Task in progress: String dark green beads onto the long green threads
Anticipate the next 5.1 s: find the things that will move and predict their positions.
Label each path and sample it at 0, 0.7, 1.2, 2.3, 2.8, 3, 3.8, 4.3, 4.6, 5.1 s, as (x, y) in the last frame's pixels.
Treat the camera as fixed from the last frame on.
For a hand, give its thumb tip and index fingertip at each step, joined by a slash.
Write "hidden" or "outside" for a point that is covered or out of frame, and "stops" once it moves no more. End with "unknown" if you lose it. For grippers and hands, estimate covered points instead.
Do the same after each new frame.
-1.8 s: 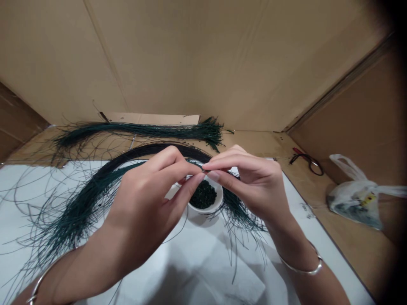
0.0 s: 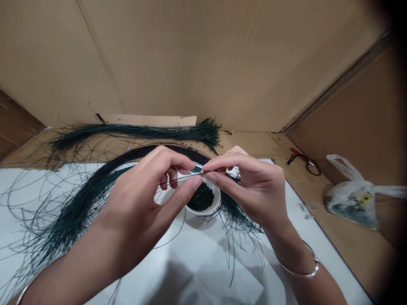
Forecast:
long green thread with beads: (193, 175) (200, 172) (204, 167) (193, 155) (175, 79) (169, 94) (180, 156) (178, 154) (175, 156) (172, 151)
left hand: (193, 176)/(194, 177) (200, 179)/(201, 173) (198, 169)/(197, 174) (189, 156)/(185, 160) (176, 88)/(171, 91) (168, 97)/(163, 101) (184, 159)/(178, 158) (176, 158)/(168, 151) (176, 159)/(165, 157) (161, 150)/(159, 150)
right hand: (204, 175)/(203, 174) (208, 170)/(206, 173) (224, 154)/(223, 163) unknown

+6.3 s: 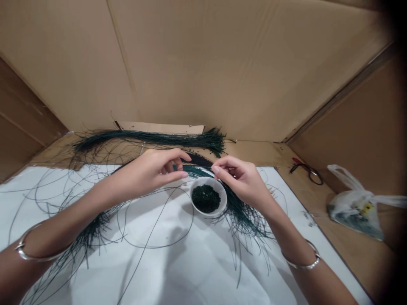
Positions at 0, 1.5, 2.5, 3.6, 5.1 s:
long green thread with beads: (194, 166) (186, 165) (135, 101) (185, 135) (233, 129)
left hand: (188, 173)/(189, 164) (173, 171)/(175, 167) (118, 88)/(120, 94) (185, 133)/(183, 138) (230, 130)/(234, 119)
right hand: (214, 168)/(213, 172) (228, 168)/(225, 172) (144, 120)/(143, 122) (187, 141)/(183, 142) (239, 132)/(227, 137)

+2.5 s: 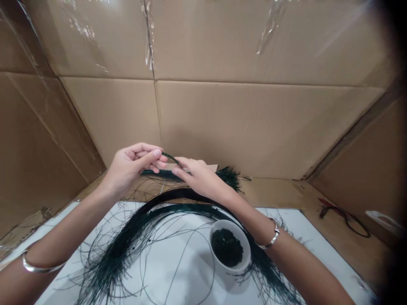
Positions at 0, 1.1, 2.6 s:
long green thread with beads: (170, 157) (207, 184) (249, 183)
left hand: (162, 152)/(161, 153) (208, 183)/(206, 187) (245, 183)/(248, 175)
right hand: (174, 170)/(172, 169) (209, 190)/(205, 189) (254, 185)/(244, 189)

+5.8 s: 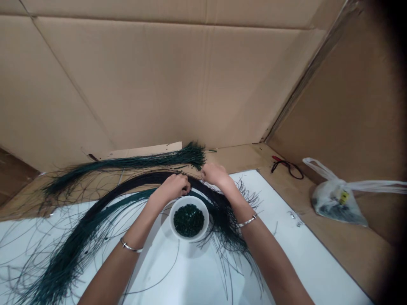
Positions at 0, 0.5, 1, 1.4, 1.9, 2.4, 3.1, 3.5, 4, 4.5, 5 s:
long green thread with beads: (194, 174) (187, 170) (194, 168) (194, 168) (194, 168) (191, 173) (165, 165) (201, 176) (182, 158) (139, 153) (192, 164)
left hand: (191, 192)/(193, 184) (184, 174)/(183, 166) (197, 195)/(198, 188) unknown
right hand: (199, 178)/(200, 172) (191, 175)/(189, 177) (194, 166)/(197, 171) (200, 167)/(199, 170) (201, 168)/(199, 171) (192, 170)/(192, 172) (186, 169)/(188, 170) (187, 171)/(194, 167) (193, 150)/(193, 152) (201, 172)/(202, 175) (190, 148)/(180, 154)

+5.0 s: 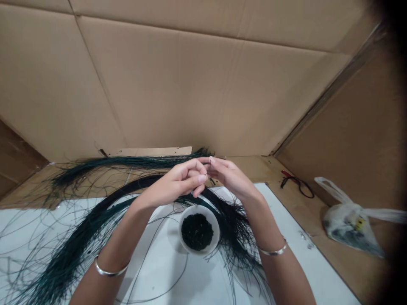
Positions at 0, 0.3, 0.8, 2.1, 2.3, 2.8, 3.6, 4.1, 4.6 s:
long green thread with beads: (209, 172) (212, 169) (182, 162) (202, 169) (202, 169) (201, 167) (200, 167) (198, 167) (197, 169)
left hand: (214, 176)/(203, 181) (224, 189)/(212, 192) (190, 149)/(185, 153) (210, 171)/(201, 171) (210, 172)/(200, 172) (209, 169)/(202, 170) (207, 171)/(201, 170) (205, 174)/(199, 172) (200, 172)/(193, 177)
right hand: (207, 155)/(194, 159) (211, 154)/(209, 160) (182, 185)/(181, 193) (201, 162)/(200, 163) (201, 163)/(200, 164) (200, 164)/(200, 166) (201, 165)/(200, 167) (197, 167)/(200, 169) (197, 165)/(200, 168)

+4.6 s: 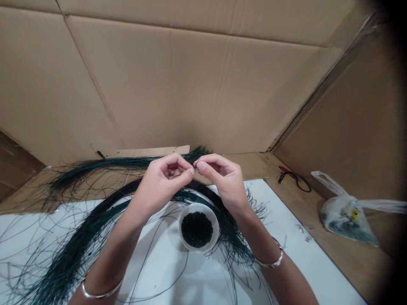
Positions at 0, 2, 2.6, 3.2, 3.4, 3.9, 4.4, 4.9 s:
long green thread with beads: (194, 167) (137, 155) (145, 158) (171, 167) (188, 176) (190, 177) (187, 173) (188, 174)
left hand: (197, 171)/(191, 175) (136, 160)/(129, 158) (143, 159)/(138, 164) (167, 171)/(162, 175) (188, 178)/(185, 184) (190, 178)/(187, 184) (187, 175)/(182, 181) (189, 176)/(185, 181)
right hand: (194, 164)/(197, 166) (190, 221)/(191, 210) (199, 220)/(199, 218) (185, 189)/(184, 189) (196, 175)/(197, 175) (198, 172)/(199, 170) (199, 167)/(197, 163) (197, 168)/(195, 165)

